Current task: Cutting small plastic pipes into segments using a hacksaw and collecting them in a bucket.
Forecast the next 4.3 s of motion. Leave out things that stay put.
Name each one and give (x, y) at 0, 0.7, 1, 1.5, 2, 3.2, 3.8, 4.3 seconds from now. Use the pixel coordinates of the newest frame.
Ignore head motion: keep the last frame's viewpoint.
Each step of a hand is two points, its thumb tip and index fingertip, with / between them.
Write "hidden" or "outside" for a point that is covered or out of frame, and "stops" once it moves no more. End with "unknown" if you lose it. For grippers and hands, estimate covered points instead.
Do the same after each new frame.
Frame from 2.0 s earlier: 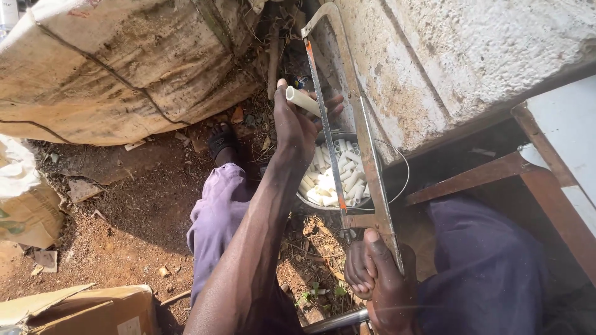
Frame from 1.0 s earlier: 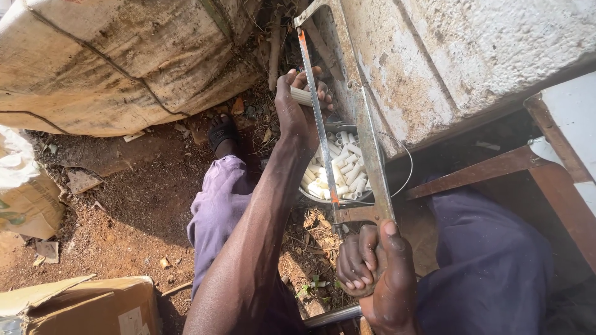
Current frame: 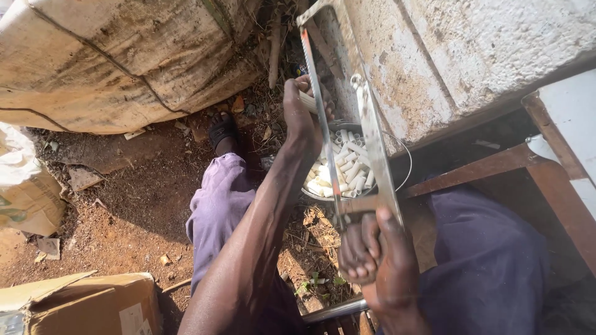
metal hacksaw: (374, 138) (378, 128) (377, 126) (376, 108) (362, 118) (368, 143) (368, 107) (373, 134)
white plastic pipe: (310, 102) (317, 98) (319, 105) (323, 95) (309, 96) (304, 93) (321, 90) (316, 94)
left hand: (299, 82)/(315, 82) (310, 79)/(322, 82) (317, 85)/(331, 85) (315, 67)/(331, 79) (303, 74)/(326, 76) (295, 64)/(311, 74) (299, 58)/(339, 73) (313, 78)/(330, 71)
right hand: (381, 216)/(375, 261) (383, 210)/(376, 255) (383, 203)/(377, 249) (383, 176)/(374, 222) (362, 190)/(336, 193) (384, 215)/(372, 257) (379, 182)/(365, 219) (390, 215)/(374, 252)

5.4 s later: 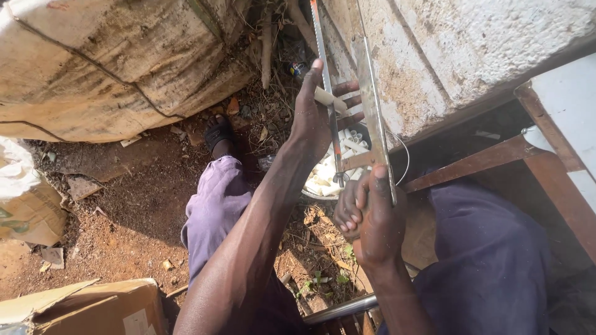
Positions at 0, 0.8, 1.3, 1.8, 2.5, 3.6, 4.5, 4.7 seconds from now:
metal hacksaw: (372, 104) (361, 132) (367, 153) (358, 119) (385, 117) (357, 109) (386, 99) (377, 105)
white plastic pipe: (330, 100) (308, 88) (300, 86) (317, 93) (329, 104) (321, 103) (339, 104) (327, 99)
left hand: (318, 67)/(335, 72) (299, 65)/(298, 64) (290, 64)/(299, 47) (295, 60)/(332, 72) (326, 82)/(335, 96) (306, 72)/(331, 84) (330, 76)/(351, 92) (316, 78)/(340, 89)
right hand: (377, 172)/(361, 211) (375, 210)/(362, 249) (392, 244)/(375, 283) (366, 199)/(354, 236) (393, 189)/(374, 230) (366, 177)/(353, 216) (398, 158)/(376, 198) (387, 164)/(366, 205)

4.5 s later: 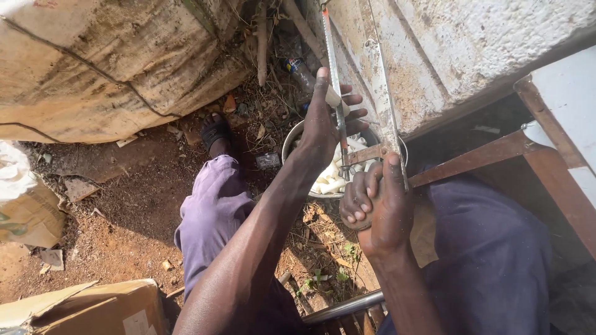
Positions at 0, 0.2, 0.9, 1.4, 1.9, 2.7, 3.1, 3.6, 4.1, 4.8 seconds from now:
metal hacksaw: (382, 95) (373, 102) (382, 99) (375, 107) (371, 113) (388, 157) (395, 152) (391, 163) (397, 171) (399, 172)
white plastic pipe: (335, 100) (322, 96) (320, 82) (336, 83) (319, 79) (326, 88) (346, 102) (343, 103) (349, 111) (356, 119)
left hand: (325, 72)/(347, 88) (311, 75)/(336, 85) (294, 72)/(326, 74) (317, 70)/(334, 89) (296, 72)/(306, 85) (318, 90)/(326, 99) (329, 104)/(342, 114) (330, 110)/(336, 123) (337, 120)/(341, 130) (342, 129)/(348, 138)
right hand: (395, 156)/(373, 197) (384, 162)/(363, 204) (405, 157)/(389, 201) (412, 168)/(409, 201) (399, 180)/(388, 224) (423, 223)/(420, 264) (424, 218)/(425, 255) (423, 228)/(425, 264) (428, 234)/(434, 269) (430, 232)/(437, 265)

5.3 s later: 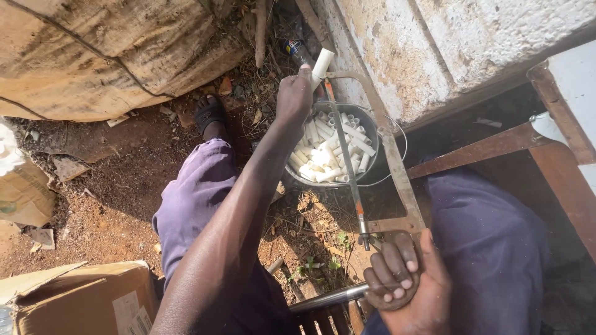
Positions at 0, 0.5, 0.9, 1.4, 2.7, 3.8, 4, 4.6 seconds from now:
metal hacksaw: (391, 154) (396, 132) (379, 84) (370, 61) (402, 56) (385, 70) (390, 73) (382, 76)
white plastic pipe: (320, 68) (333, 73) (347, 102) (360, 102) (346, 86) (318, 104) (311, 120) hidden
left hand: (308, 83)/(319, 95) (316, 61)/(319, 86) (332, 86)/(328, 109) (353, 78)/(352, 113) (338, 91)/(348, 73) (334, 110)/(329, 105) (325, 122)/(316, 119) (302, 154)/(307, 142)
right hand: (424, 232)/(414, 270) (402, 224)/(396, 262) (383, 116)/(393, 153) (375, 88)/(370, 121) (392, 90)/(383, 95) (369, 111)/(367, 109) (375, 115)/(371, 112) (382, 124)/(372, 118)

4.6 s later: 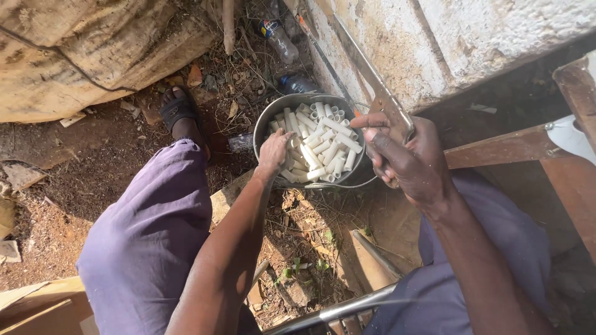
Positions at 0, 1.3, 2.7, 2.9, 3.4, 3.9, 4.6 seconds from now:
metal hacksaw: (368, 74) (325, 152) (316, 178) (317, 175) (332, 168) (336, 167) (322, 167)
white plastic pipe: hidden (234, 55) (236, 65) (241, 64) (260, 67) (252, 65) (242, 61)
left hand: (286, 150)/(291, 137) (192, 26)/(217, 4) (206, 37)/outside (210, 34)/(174, 12) (239, 44)/(261, 19) (228, 35)/(277, 18) (221, 37)/(265, 12)
right hand: (368, 134)/(357, 124) (342, 271)/(314, 302) (347, 292)/outside (348, 294)/outside (358, 284)/(329, 327) (365, 278)/(332, 320) (347, 288)/(327, 334)

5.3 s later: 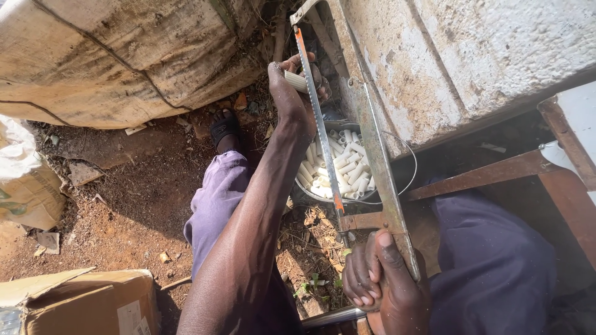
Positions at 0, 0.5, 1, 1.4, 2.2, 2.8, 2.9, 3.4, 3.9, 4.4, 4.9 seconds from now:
metal hacksaw: (375, 151) (376, 163) (389, 130) (390, 141) (381, 167) (400, 155) (398, 164) (407, 105) (396, 115) (393, 167) (398, 111)
white plastic pipe: (300, 83) (297, 84) (320, 93) (321, 99) (304, 92) (324, 92) (319, 91) (348, 98) (346, 108) (312, 94) (348, 103)
left hand: (287, 65)/(314, 59) (287, 67)/(313, 62) (302, 75)/(331, 72) (306, 79)/(327, 76) (298, 73)/(323, 70) (318, 77)/(336, 82) (316, 75)/(333, 82) (318, 74)/(351, 81) (325, 79)/(357, 86) (307, 73)/(332, 71) (334, 69)/(364, 83)
right hand: (382, 239)/(375, 283) (388, 254)/(377, 293) (386, 220)/(381, 261) (385, 225)/(379, 265) (383, 239)/(379, 283) (396, 231)/(395, 276) (399, 241)/(395, 282) (405, 176)/(398, 213) (400, 180)/(383, 216) (411, 241)/(397, 286) (404, 176)/(388, 217)

